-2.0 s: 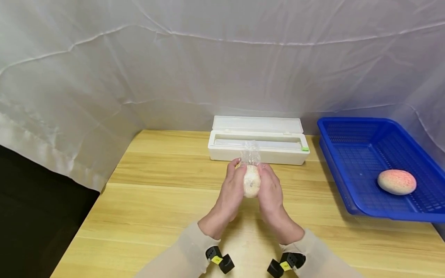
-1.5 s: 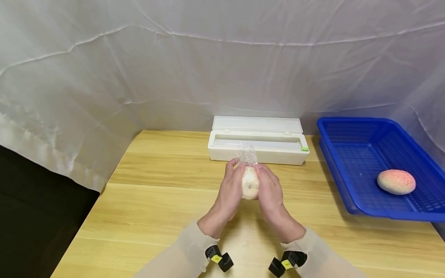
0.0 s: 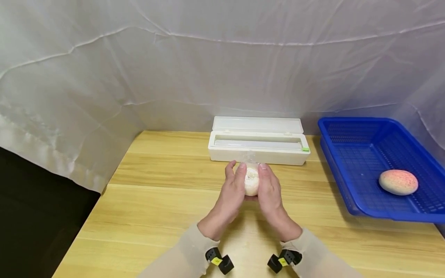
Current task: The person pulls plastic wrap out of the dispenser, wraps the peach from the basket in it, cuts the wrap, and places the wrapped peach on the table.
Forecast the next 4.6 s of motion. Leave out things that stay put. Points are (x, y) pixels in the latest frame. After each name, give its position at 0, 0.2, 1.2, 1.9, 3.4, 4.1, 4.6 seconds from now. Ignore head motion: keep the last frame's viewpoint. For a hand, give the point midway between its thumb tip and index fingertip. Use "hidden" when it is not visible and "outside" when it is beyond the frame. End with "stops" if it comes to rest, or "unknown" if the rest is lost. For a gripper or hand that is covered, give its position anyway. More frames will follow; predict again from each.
clear plastic wrap: (249, 161) (249, 159) (250, 160) (250, 160) (254, 157) (261, 169) (262, 174)
left hand: (242, 160) (240, 160) (248, 169) (248, 168) (250, 171) (253, 182) (254, 187)
right hand: (257, 166) (257, 165) (261, 165) (257, 162) (263, 166) (273, 156) (266, 156)

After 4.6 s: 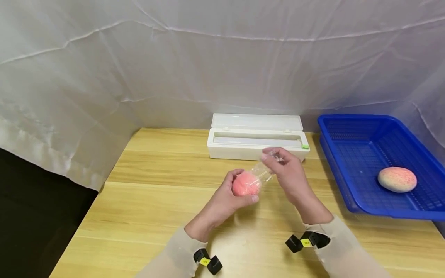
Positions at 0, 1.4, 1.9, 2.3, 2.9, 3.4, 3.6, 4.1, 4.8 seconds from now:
clear plastic wrap: (261, 172) (254, 166) (260, 176) (261, 179) (260, 179) (261, 177) (260, 178) (252, 185) (252, 192)
right hand: (266, 154) (262, 158) (263, 159) (265, 160) (259, 165) (254, 170) (256, 169) (258, 173) (254, 172)

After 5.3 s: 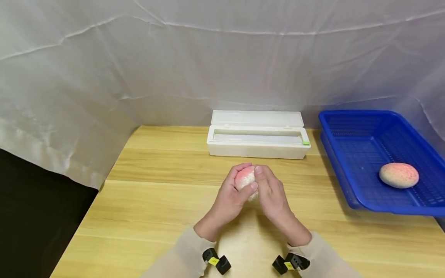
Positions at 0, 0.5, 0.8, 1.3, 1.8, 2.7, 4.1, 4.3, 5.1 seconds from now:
pink and cream peach: (248, 182) (246, 183) (247, 183) (248, 179) (246, 172) (254, 161) (254, 163) (255, 162) (257, 151)
clear plastic wrap: (249, 183) (248, 188) (248, 187) (248, 182) (245, 174) (254, 162) (254, 164) (255, 162) (259, 153)
left hand: (257, 174) (253, 169) (248, 169) (245, 164) (241, 157) (253, 142) (256, 144) (254, 143) (257, 147)
right hand: (255, 168) (254, 168) (251, 166) (254, 162) (254, 156) (258, 145) (256, 147) (253, 149) (266, 136)

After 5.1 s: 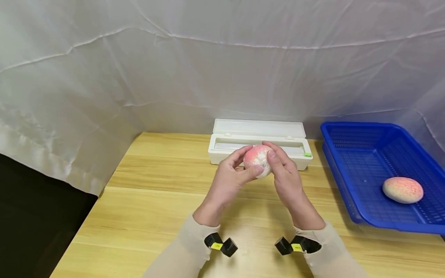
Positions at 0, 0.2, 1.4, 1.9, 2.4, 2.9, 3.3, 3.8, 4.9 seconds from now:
pink and cream peach: (258, 161) (257, 160) (263, 166) (263, 159) (251, 161) (256, 167) (258, 169) (253, 156) (247, 161)
clear plastic wrap: (260, 162) (259, 161) (263, 166) (263, 159) (251, 161) (256, 167) (258, 169) (253, 156) (247, 161)
left hand: (259, 156) (258, 157) (265, 164) (260, 158) (253, 149) (261, 156) (259, 159) (247, 150) (249, 151)
right hand: (268, 146) (266, 147) (270, 148) (274, 143) (255, 156) (265, 152) (267, 150) (260, 150) (257, 153)

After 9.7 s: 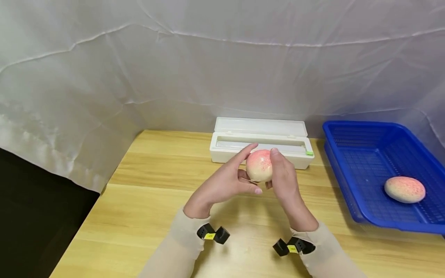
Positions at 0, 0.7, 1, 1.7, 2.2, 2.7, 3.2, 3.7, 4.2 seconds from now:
pink and cream peach: (260, 166) (248, 164) (248, 165) (247, 167) (227, 176) (176, 178) (170, 176) (171, 175) hidden
clear plastic wrap: (260, 166) (248, 164) (248, 165) (247, 167) (227, 176) (176, 178) (170, 176) (171, 175) hidden
left hand: (263, 166) (250, 162) (250, 164) (249, 165) (233, 173) (182, 173) (174, 168) (179, 165) (198, 154)
right hand: (268, 156) (254, 163) (252, 165) (251, 166) (251, 177) (261, 187) (261, 189) (270, 185) (295, 159)

